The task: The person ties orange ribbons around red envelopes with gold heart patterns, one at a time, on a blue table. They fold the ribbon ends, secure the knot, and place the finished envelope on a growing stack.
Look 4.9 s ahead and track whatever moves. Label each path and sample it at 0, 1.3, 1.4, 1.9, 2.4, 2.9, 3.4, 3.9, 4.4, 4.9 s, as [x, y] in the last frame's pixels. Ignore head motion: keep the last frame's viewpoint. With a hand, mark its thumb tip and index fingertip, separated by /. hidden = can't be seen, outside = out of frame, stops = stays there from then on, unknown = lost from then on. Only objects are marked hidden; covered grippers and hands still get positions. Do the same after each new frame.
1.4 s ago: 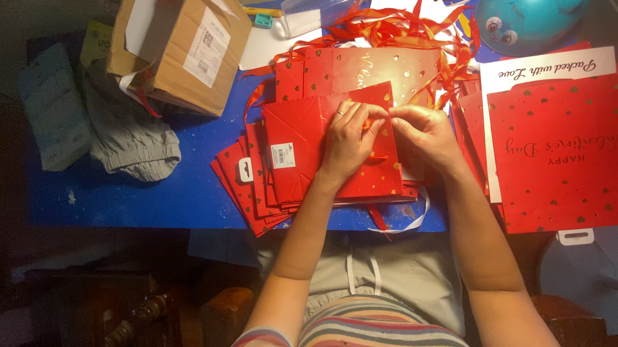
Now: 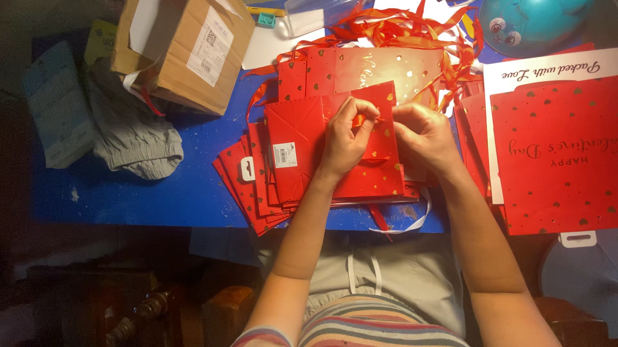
red gift bag with gold hearts and barcode label: [333, 144] [333, 144] [333, 144] [333, 143] [331, 142] [355, 118] [351, 119] [349, 119] [344, 117] [344, 115]
orange-red satin ribbon: [360, 123] [363, 129] [364, 129] [363, 129] [325, 106] [337, 95] [347, 100] [351, 98] [327, 100] [330, 100]
left hand: [375, 115]/[376, 112] [380, 121]/[378, 119] [380, 121]/[377, 118] [379, 120]/[377, 119] [347, 114]/[347, 113] [401, 153]/[389, 138] [395, 151]/[393, 134] [396, 142]/[388, 137] [381, 128]/[373, 127] [389, 133]/[378, 131]
right hand: [392, 126]/[390, 115] [395, 124]/[392, 116] [395, 124]/[393, 115] [396, 123]/[393, 117] [392, 123]/[391, 123] [420, 100]/[416, 105] [412, 108]/[402, 105] [415, 113]/[406, 120] [402, 133]/[395, 123] [403, 129]/[401, 123]

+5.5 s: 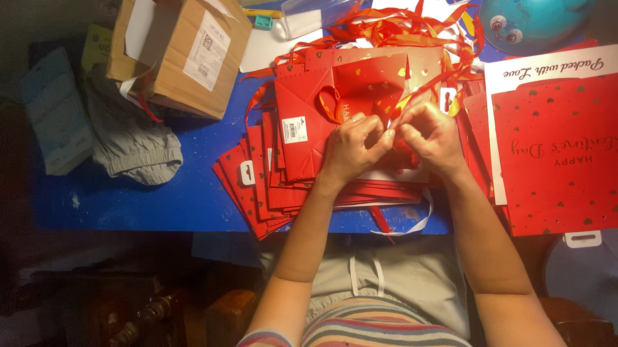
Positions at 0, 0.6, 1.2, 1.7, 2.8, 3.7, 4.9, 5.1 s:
orange-red satin ribbon: [329, 103] [326, 105] [335, 107] [337, 109] [340, 114] [327, 123] [400, 138] [400, 137]
left hand: [393, 133]/[376, 137] [390, 132]/[373, 138] [391, 134]/[373, 137] [400, 136]/[385, 136] [391, 141]/[380, 141] [393, 142]/[389, 135] stops
right hand: [402, 126]/[404, 120] [396, 128]/[397, 123] [392, 138]/[396, 130] [404, 134]/[403, 126] [408, 141]/[407, 123] [421, 139]/[422, 134] [425, 132]/[426, 115] [423, 137]/[422, 119]

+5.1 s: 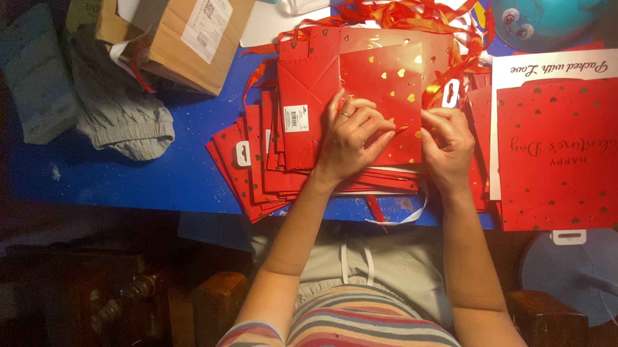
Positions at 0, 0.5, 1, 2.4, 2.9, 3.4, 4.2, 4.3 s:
red gift bag with gold hearts and barcode label: [351, 108] [350, 110] [351, 108] [349, 107] [348, 106] [347, 110] [339, 111] [337, 110]
orange-red satin ribbon: [399, 128] [401, 129] [400, 130] [397, 128] [393, 128] [390, 130] [383, 131] [383, 132]
left hand: [392, 134]/[389, 129] [393, 134]/[390, 128] [397, 138]/[393, 128] [393, 134]/[385, 130] [386, 134]/[381, 129] [380, 135]/[377, 130] [373, 138]/[374, 130] [372, 138]/[375, 130]
right hand: [421, 129]/[421, 111] [423, 124]/[424, 111] [413, 134]/[416, 123] [414, 133]/[416, 123] [411, 133]/[412, 109] [412, 123]/[417, 120] [394, 135]/[400, 122] [390, 139]/[393, 125]

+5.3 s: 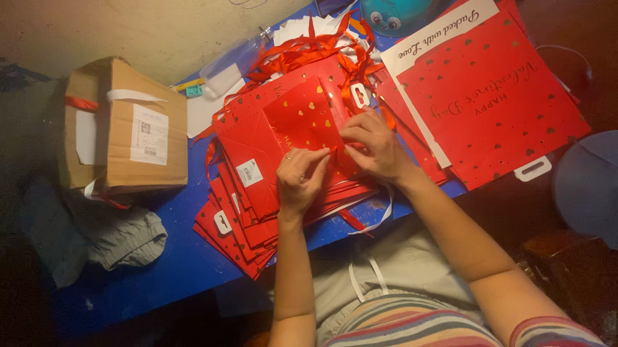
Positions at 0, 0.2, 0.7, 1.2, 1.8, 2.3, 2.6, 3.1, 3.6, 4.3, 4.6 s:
red gift bag with gold hearts and barcode label: [290, 145] [287, 152] [289, 153] [290, 152] [292, 154] [299, 145] [302, 140] [448, 68] [475, 96] stops
orange-red satin ribbon: [332, 149] [332, 149] [338, 148] [333, 146] [334, 142] [370, 151] [398, 158] stops
left hand: [327, 156]/[326, 150] [326, 156]/[324, 150] [335, 157]/[335, 148] [334, 149]/[332, 141] [337, 146]/[333, 141] [332, 133]/[327, 120] [320, 155]/[314, 147] [347, 149]/[342, 138] [378, 151]/[350, 119] [367, 168]/[339, 135] [353, 181]/[327, 150]
right hand: [347, 148]/[342, 136] [348, 147]/[347, 142] [351, 147]/[346, 142] [351, 151]/[347, 141] [356, 142]/[347, 135] [359, 147]/[353, 115] [347, 174]/[332, 150] [542, 92]/[524, 105] [469, 129]/[468, 128] [415, 119]/[437, 81] [343, 126]/[334, 106]

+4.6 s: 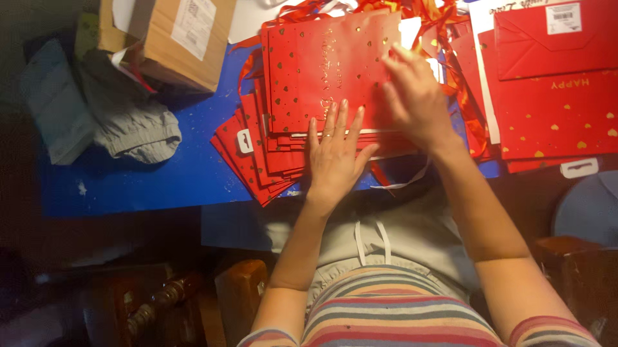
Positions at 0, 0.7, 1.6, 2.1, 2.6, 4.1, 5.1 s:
red Valentine's gift bag with white hang tab: [335, 73] [335, 69] [343, 65] [347, 66] [332, 61] [335, 67] [334, 68]
orange-red satin ribbon handle: [403, 54] [384, 61] [386, 66] [386, 64] [370, 55] [383, 97] [382, 101]
left hand: [376, 147]/[361, 106] [385, 74]/[375, 74] [380, 84]/[377, 83] [377, 82]/[374, 78] [362, 73]/[360, 73] [384, 66]/[382, 61] [385, 77]/[381, 62]
right hand: [387, 85]/[386, 60] [419, 45]/[406, 45] [404, 77]/[409, 72] [424, 66]/[423, 67] [435, 50]/[436, 42] [396, 72]/[400, 66] [394, 78]/[396, 71]

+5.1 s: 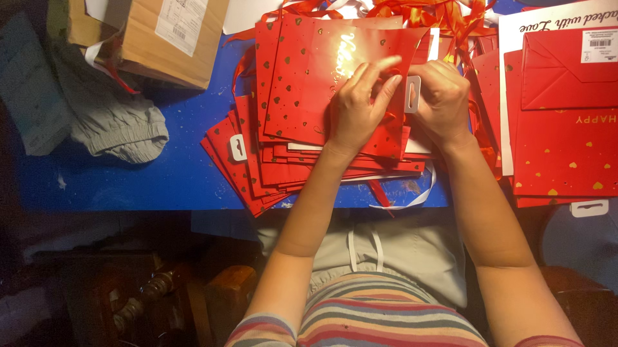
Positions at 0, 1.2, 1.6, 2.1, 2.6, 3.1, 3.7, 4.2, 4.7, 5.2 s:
red Valentine's gift bag with white hang tab: [341, 84] [343, 81] [343, 81] [343, 81] [343, 81] [343, 81] [344, 81] [346, 81] [347, 70] [340, 67]
orange-red satin ribbon handle: [390, 116] [392, 114] [386, 65] [391, 112] [393, 112] [392, 113] [394, 112] [387, 108] [346, 53] [340, 51]
left hand: [394, 81]/[391, 64] [398, 77]/[398, 61] [386, 66]/[382, 54] [388, 69]/[389, 63] [398, 74]/[401, 60] [397, 75]/[398, 66] [400, 76]/[400, 67] [381, 62]/[379, 50] [421, 113]/[399, 88] [393, 73]/[385, 73]
right hand: [403, 82]/[406, 74] [405, 79]/[411, 72] [401, 78]/[409, 65] [408, 78]/[410, 65] [404, 80]/[411, 67] [407, 80]/[414, 72] [409, 74]/[418, 73] [406, 73]/[414, 59] [433, 62]/[443, 27] [412, 78]/[417, 66]

